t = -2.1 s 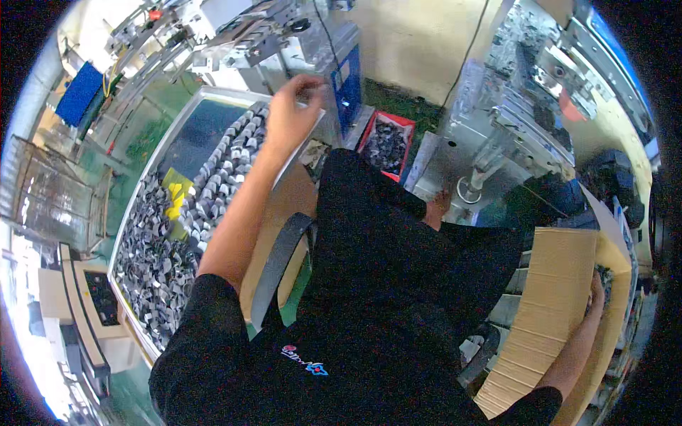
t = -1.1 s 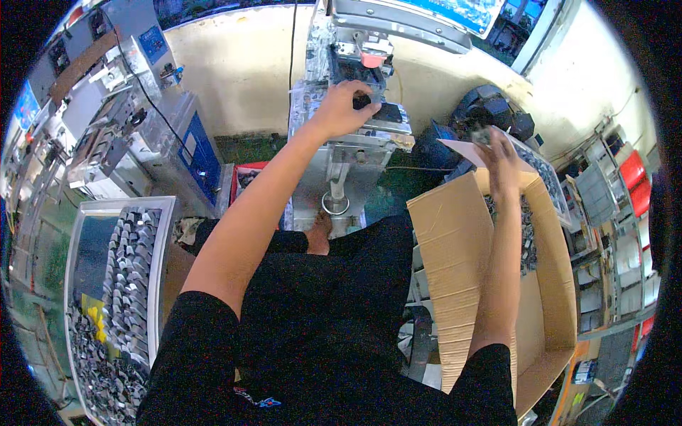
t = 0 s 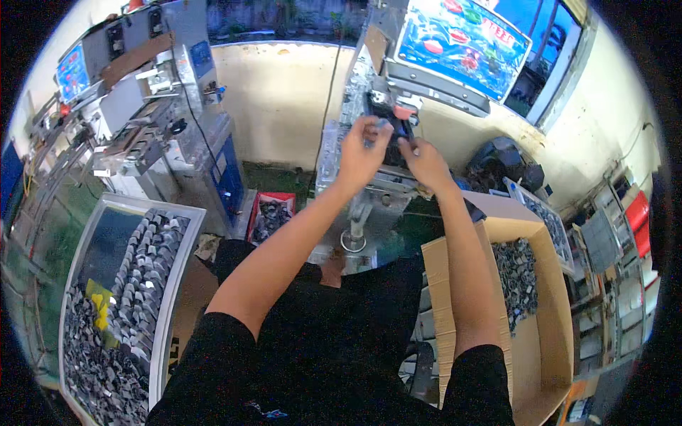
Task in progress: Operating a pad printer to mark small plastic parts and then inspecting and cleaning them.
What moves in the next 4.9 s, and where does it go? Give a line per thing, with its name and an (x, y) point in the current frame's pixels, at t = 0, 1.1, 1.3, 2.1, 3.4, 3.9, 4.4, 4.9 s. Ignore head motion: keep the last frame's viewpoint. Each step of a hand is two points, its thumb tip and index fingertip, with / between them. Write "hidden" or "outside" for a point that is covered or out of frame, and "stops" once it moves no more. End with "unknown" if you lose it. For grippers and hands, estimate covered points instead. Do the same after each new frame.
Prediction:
small curved gray plastic part: (377, 127) (133, 215) (131, 218) (135, 222) (235, 251) (238, 255) (250, 270) (238, 282)
left hand: (391, 127)/(379, 121) (126, 225)/(132, 212) (124, 228)/(130, 216) (125, 231)/(132, 217) (231, 252)/(228, 245) (237, 258)/(230, 248) (252, 278)/(244, 261) (240, 285)/(230, 273)
right hand: (401, 143)/(410, 152) (474, 196)/(469, 178) (470, 202)/(462, 183) (466, 207)/(450, 193) (428, 89)/(485, 56) (336, 153)/(367, 128) (247, 221)/(244, 215) (216, 264)/(209, 257)

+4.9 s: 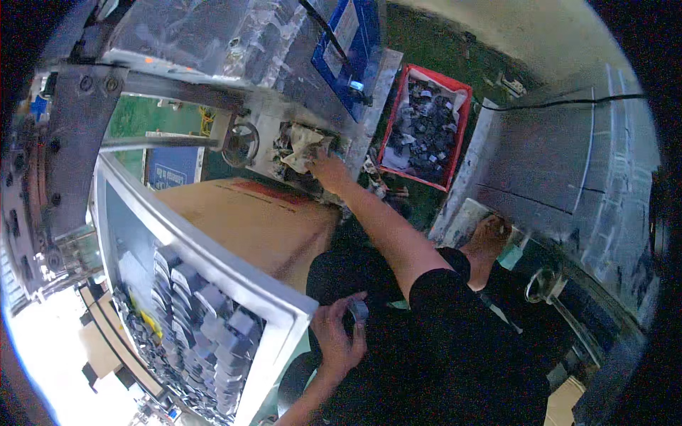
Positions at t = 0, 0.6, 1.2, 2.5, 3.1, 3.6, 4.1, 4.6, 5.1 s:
small curved gray plastic part: (358, 310) (355, 302) (368, 323) outside (166, 379) (180, 336) (184, 320) hidden hidden
stained white rag: (304, 149) (322, 168) (484, 272) (525, 277) (523, 274) (524, 264) (527, 278) (507, 358) (474, 409)
left hand: (361, 319)/(349, 297) (362, 313)/(347, 293) (377, 332)/(359, 314) outside (182, 386)/(150, 361) (196, 340)/(169, 313) (205, 324)/(179, 303) (408, 415)/(412, 390) (484, 381)/(492, 363)
right hand: (319, 173)/(308, 161) (337, 176)/(337, 164) (495, 258)/(510, 246) (528, 266)/(541, 250) (527, 265)/(541, 246) (536, 257)/(549, 241) (535, 272)/(548, 255) (526, 345)/(550, 330) (491, 413)/(515, 398)

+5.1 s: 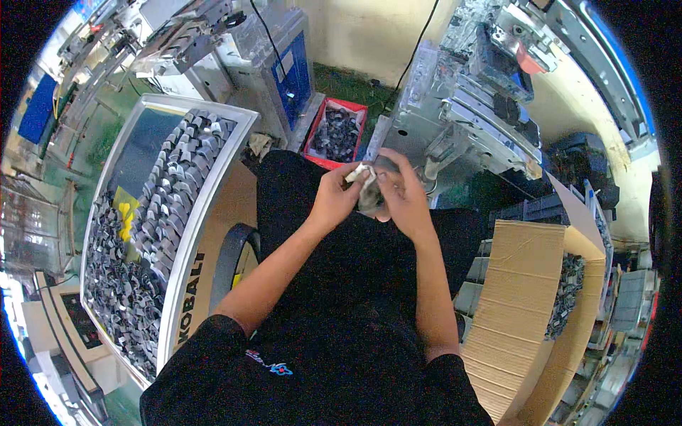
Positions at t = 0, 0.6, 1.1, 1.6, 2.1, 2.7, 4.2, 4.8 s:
stained white rag: (368, 185) (337, 212) (326, 172) (341, 175) (309, 201) (333, 181) (348, 188) (344, 187)
left hand: (368, 175)/(369, 165) (334, 193)/(344, 193) (300, 155)/(313, 154) (331, 173)/(343, 169) (309, 199)/(313, 199) (329, 196)/(333, 175) (346, 193)/(355, 179) (331, 187)/(342, 176)
right hand: (381, 177)/(386, 152) (359, 199)/(355, 167) (351, 209)/(349, 171) (351, 203)/(351, 161) (356, 226)/(323, 211) (423, 205)/(419, 159) (363, 204)/(380, 190) (404, 197)/(428, 182)

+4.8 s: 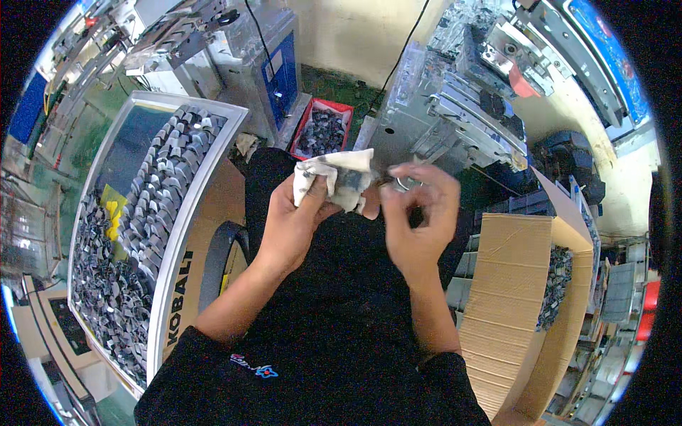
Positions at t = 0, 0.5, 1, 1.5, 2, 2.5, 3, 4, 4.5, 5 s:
stained white rag: (336, 178) (342, 183) (344, 205) (334, 188) (350, 192) (325, 180) (340, 189) (341, 189) (332, 184) (334, 184)
left hand: (324, 177)/(333, 168) (316, 175)/(339, 166) (319, 185)/(344, 177) (327, 184)/(328, 158) (325, 217)/(353, 166) (325, 183)/(318, 157) (328, 178)/(336, 176) (329, 183)/(346, 179) (315, 172)/(327, 170) (317, 178)/(326, 170)
right hand: (396, 185)/(419, 170) (388, 188)/(403, 176) (377, 175)/(381, 152) (352, 210)/(357, 172) (367, 190)/(375, 173) (382, 200)/(393, 161) (355, 206)/(364, 174) (345, 206)/(349, 195) (440, 181)/(460, 151) (466, 221)/(457, 161)

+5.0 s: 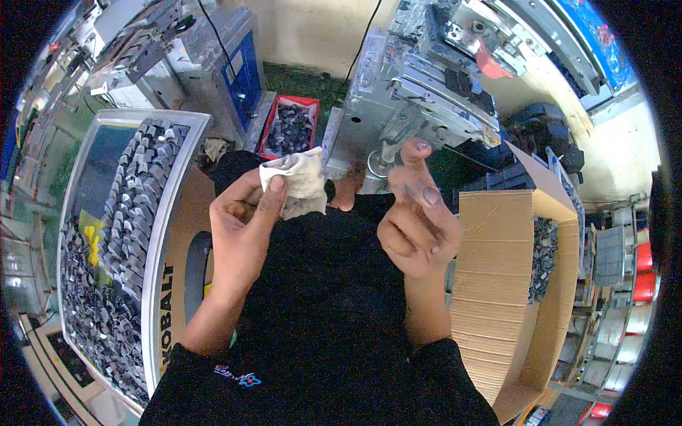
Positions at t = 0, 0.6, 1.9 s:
stained white rag: (297, 182) (334, 197) (312, 189)
left hand: (278, 178)/(288, 168) (321, 209)/(332, 191) (286, 185)/(308, 174)
right hand: (438, 206)/(423, 143) (353, 199)/(400, 166) (331, 204)/(358, 176)

